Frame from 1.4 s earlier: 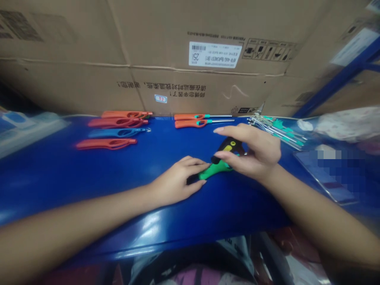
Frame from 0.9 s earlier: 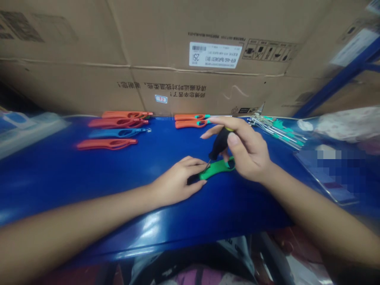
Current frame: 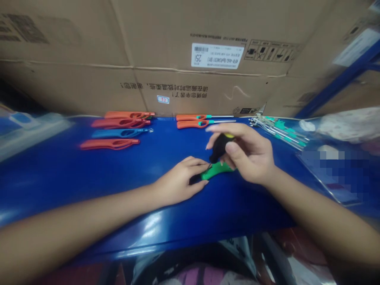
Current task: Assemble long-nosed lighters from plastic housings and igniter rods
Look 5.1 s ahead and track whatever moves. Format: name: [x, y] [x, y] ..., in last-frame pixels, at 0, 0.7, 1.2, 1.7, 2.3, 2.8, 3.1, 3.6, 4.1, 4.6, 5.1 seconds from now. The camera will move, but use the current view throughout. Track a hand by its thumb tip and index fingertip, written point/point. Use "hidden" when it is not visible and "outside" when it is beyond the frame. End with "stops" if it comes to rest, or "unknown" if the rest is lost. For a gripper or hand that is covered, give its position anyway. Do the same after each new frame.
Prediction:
black and yellow screwdriver: [219, 148] [218, 153] [219, 150] [227, 145] [222, 145] [214, 150] [221, 150] [221, 147] [219, 151] [219, 149] [221, 156]
right hand: [226, 144]/[210, 127] [230, 155]/[206, 138] [221, 149]/[209, 136] [216, 147]/[217, 133] [226, 143]/[215, 122] [223, 154]/[203, 130] [216, 157]/[209, 135] [227, 145]/[211, 131] [227, 144]/[207, 131] [217, 153]/[208, 137] [211, 162]/[206, 148]

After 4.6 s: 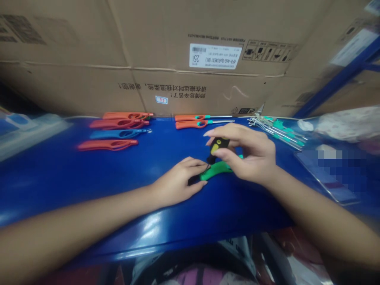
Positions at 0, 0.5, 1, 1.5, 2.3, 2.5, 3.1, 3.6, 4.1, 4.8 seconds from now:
green long-nosed lighter: [218, 168] [212, 173] [218, 171] [217, 171] [218, 169] [219, 169] [218, 168] [210, 161] [199, 117] [198, 114]
black and yellow screwdriver: [217, 149] [219, 156] [220, 150] [219, 145] [220, 144] [223, 148] [255, 119] [260, 131] hidden hidden
left hand: [207, 182]/[215, 172] [207, 182]/[213, 177] [206, 181]/[214, 172] [206, 181]/[212, 171] [207, 182]/[212, 169] [207, 182]/[212, 170] [201, 179]/[205, 163] [191, 161]/[195, 157] [184, 120]/[184, 119] [185, 115]/[184, 110]
right hand: [215, 153]/[206, 137] [209, 162]/[204, 148] [216, 151]/[207, 137] [222, 146]/[203, 131] [223, 142]/[210, 134] [213, 154]/[213, 143] [239, 119]/[245, 119] [262, 142]/[255, 133] [263, 140]/[258, 128] [237, 137]/[232, 135]

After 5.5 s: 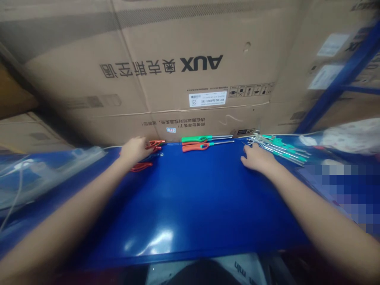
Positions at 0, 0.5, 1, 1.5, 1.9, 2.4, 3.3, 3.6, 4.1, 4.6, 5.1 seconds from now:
red plastic housing half: [140, 150] [143, 149] [177, 167] [206, 177] [205, 180] [205, 180] [206, 194] [204, 194] [204, 190] [207, 188] [205, 187]
red plastic housing half: [140, 148] [143, 147] [177, 165] [206, 175] [207, 179] [207, 179] [206, 176] [206, 177] [206, 177] [205, 175] [203, 173]
left hand: [155, 148]/[147, 148] [151, 151]/[145, 156] [182, 171]/[180, 172] [198, 187]/[201, 166] [195, 183]/[198, 172] [194, 181]/[197, 171] [193, 178]/[195, 171] [196, 190]/[202, 179] [194, 185]/[199, 183] [196, 186]/[198, 182] [197, 191]/[200, 182]
right hand: [242, 156]/[245, 152] [250, 154]/[255, 151] [217, 165]/[210, 156] [216, 188]/[224, 184] [213, 190]/[222, 183] [212, 185]/[220, 181] [213, 185]/[218, 182] [213, 184]/[214, 182] [213, 183]/[214, 182] [233, 154]/[231, 153] [277, 153]/[273, 150]

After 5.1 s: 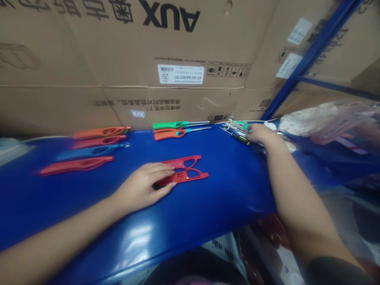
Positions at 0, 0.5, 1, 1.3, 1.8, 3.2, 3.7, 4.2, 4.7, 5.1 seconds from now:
red plastic housing half: [183, 177] [182, 177] [182, 177] [182, 176] [182, 176] [182, 176] [182, 176] [182, 176] [189, 176] [172, 173]
metal igniter rod with wires: hidden hidden hidden hidden hidden [246, 122] [248, 121] [247, 121] [230, 130] [200, 148]
left hand: [174, 184]/[177, 174] [173, 184]/[174, 174] [173, 183]/[174, 174] [173, 183]/[174, 174] [174, 184]/[177, 170] [230, 122]/[227, 120] unknown
right hand: [248, 138]/[245, 135] [250, 139]/[247, 138] [245, 130]/[249, 127] [242, 125]/[247, 125] [245, 119]/[248, 122] [243, 124]/[248, 128] [246, 120]/[250, 125] [241, 122]/[247, 126] [217, 131]/[217, 135] [194, 150]/[188, 149]

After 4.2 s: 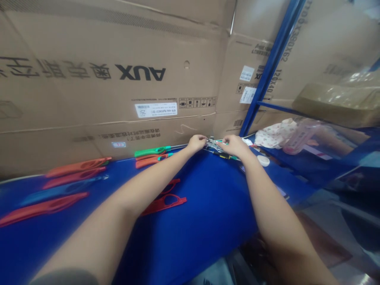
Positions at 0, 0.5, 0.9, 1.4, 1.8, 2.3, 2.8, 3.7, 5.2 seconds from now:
red plastic housing half: [162, 204] [171, 204] [153, 202] [152, 205] stops
metal igniter rod with wires: [222, 142] [203, 154] [176, 174] [175, 181] [170, 186] [170, 194] [171, 188] [169, 193] [173, 195]
left hand: [209, 137]/[207, 135] [173, 193]/[169, 169] [139, 214]/[146, 192] [143, 207]/[148, 189] [135, 204]/[144, 193] [136, 202]/[144, 196] [138, 204]/[143, 199] [139, 206]/[144, 200] [140, 206]/[148, 202]
right hand: [216, 144]/[222, 147] [191, 157]/[192, 159] [170, 178]/[165, 177] [166, 184]/[168, 183] [164, 188]/[163, 189] [170, 194]/[159, 196] [166, 191]/[164, 193] [167, 192]/[160, 197] [167, 201]/[169, 201]

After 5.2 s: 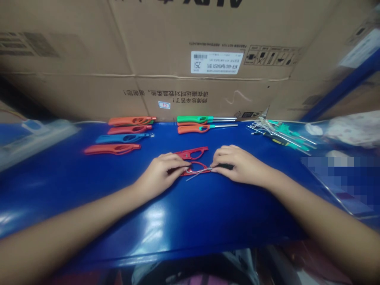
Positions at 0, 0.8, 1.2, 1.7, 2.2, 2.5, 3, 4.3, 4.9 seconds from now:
metal igniter rod with wires: [221, 167] [223, 171] [223, 173] [223, 173] [223, 173] [224, 175] [223, 175] stops
left hand: [188, 168]/[194, 166] [189, 172]/[191, 169] [191, 171]/[192, 171] [190, 174]/[191, 174] [192, 181]/[197, 169] [193, 182]/[198, 174] [191, 181]/[197, 175] [189, 181]/[197, 180] [189, 181]/[200, 179]
right hand: [212, 170]/[213, 171] [215, 171]/[219, 175] [216, 172]/[220, 176] [217, 172]/[221, 176] [210, 171]/[212, 173] [205, 170]/[207, 175] [212, 179]/[206, 179] [211, 178]/[215, 177] [210, 174]/[209, 176]

